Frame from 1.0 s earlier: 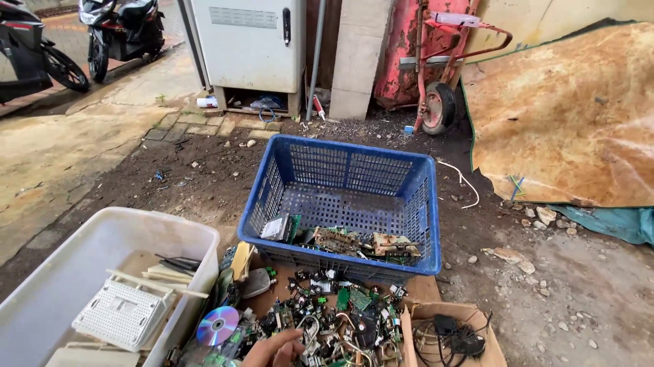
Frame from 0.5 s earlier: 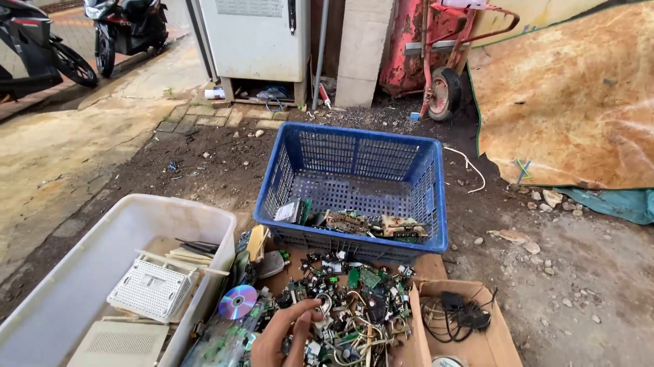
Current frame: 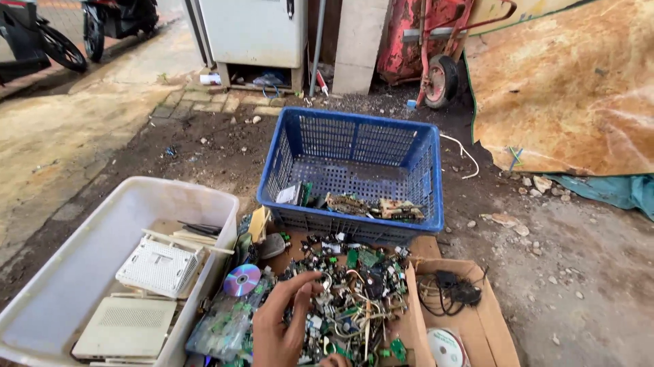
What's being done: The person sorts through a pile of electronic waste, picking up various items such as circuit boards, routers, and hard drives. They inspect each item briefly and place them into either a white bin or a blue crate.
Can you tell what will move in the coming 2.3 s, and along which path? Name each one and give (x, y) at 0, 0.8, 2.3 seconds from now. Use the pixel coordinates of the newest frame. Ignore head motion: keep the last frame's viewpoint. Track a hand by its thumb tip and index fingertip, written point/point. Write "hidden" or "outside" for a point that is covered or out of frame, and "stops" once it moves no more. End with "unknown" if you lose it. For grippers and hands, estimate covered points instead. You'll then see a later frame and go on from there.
green circuit board with red display: hidden (351, 275) (369, 267)
left hand: (306, 287)/(319, 274) (326, 273)/(327, 262) (334, 271)/(343, 259)
right hand: (316, 358)/(318, 359) (377, 268)/(372, 269) (406, 280)/(404, 263)

